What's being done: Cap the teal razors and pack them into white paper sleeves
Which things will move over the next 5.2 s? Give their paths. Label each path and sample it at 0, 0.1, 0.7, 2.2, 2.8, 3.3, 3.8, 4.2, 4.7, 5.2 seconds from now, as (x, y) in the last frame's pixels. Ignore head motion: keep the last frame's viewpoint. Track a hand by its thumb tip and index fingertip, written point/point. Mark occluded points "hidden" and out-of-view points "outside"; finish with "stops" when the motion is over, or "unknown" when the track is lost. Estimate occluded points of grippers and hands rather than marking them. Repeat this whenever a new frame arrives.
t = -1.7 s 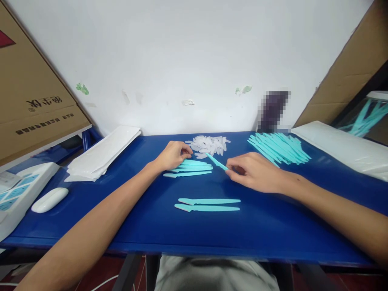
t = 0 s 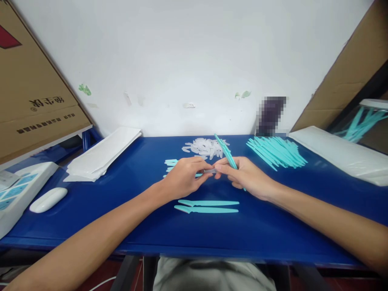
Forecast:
teal razor: (229, 158) (233, 151) (221, 176) (208, 169) (192, 162) (192, 162) (196, 164) hidden hidden hidden
pair of teal razors: (207, 207) (207, 207) (207, 207) (207, 207) (207, 206) (212, 196) (212, 196) (233, 208) (230, 194) (235, 193)
clear razor cap: (209, 171) (206, 180) (198, 183) hidden hidden hidden hidden hidden hidden hidden
left hand: (210, 175)/(213, 173) (205, 181)/(205, 181) (198, 185)/(197, 187) (198, 169)/(194, 169) (183, 166)/(181, 163) (178, 148)/(175, 156) (192, 170)/(193, 165) (201, 156)/(199, 157) (200, 159)/(198, 161) (197, 160)/(200, 159)
right hand: (215, 167)/(216, 170) (220, 164)/(219, 164) (225, 175)/(231, 181) (215, 174)/(212, 167) (214, 210)/(214, 208) (219, 194)/(219, 197) (217, 198)/(219, 200) (238, 211)/(247, 207) (239, 198)/(241, 197) (245, 199)/(248, 195)

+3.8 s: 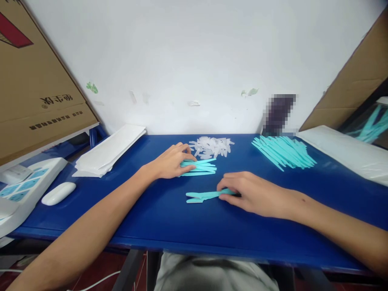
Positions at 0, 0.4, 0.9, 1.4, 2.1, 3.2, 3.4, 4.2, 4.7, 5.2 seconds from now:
pair of teal razors: (216, 195) (237, 207) (235, 193) (240, 192) (232, 168) (223, 164) (223, 164) (225, 181) (224, 180) (220, 186)
clear razor cap: hidden hidden hidden hidden (185, 153) (184, 152) (184, 152) (201, 186) stops
left hand: (196, 168)/(196, 163) (205, 154)/(203, 156) (204, 158)/(202, 159) (201, 158)/(204, 158) (182, 142)/(189, 141) (185, 155)/(184, 155) (183, 154)/(183, 154) (200, 189)/(200, 188) (199, 188)/(198, 188) (201, 188)/(202, 191)
right hand: (221, 197)/(223, 199) (242, 211)/(251, 206) (243, 197)/(245, 197) (250, 198)/(253, 195) (235, 170)/(224, 168) (229, 167)/(220, 166) (228, 167)/(220, 165) (229, 181)/(221, 183) (231, 180)/(220, 179) (226, 187)/(218, 184)

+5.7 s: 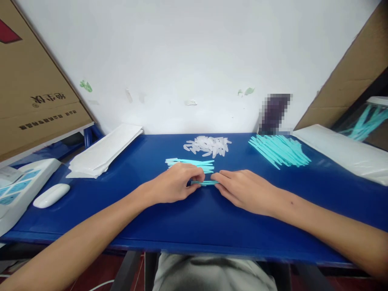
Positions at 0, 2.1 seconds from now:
bunch of capped teal razors: (193, 165) (199, 156)
white paper sleeve: (107, 148) (138, 126)
left hand: (197, 185)/(200, 186) (129, 109)/(146, 114)
right hand: (219, 186)/(218, 185) (210, 162)/(207, 162)

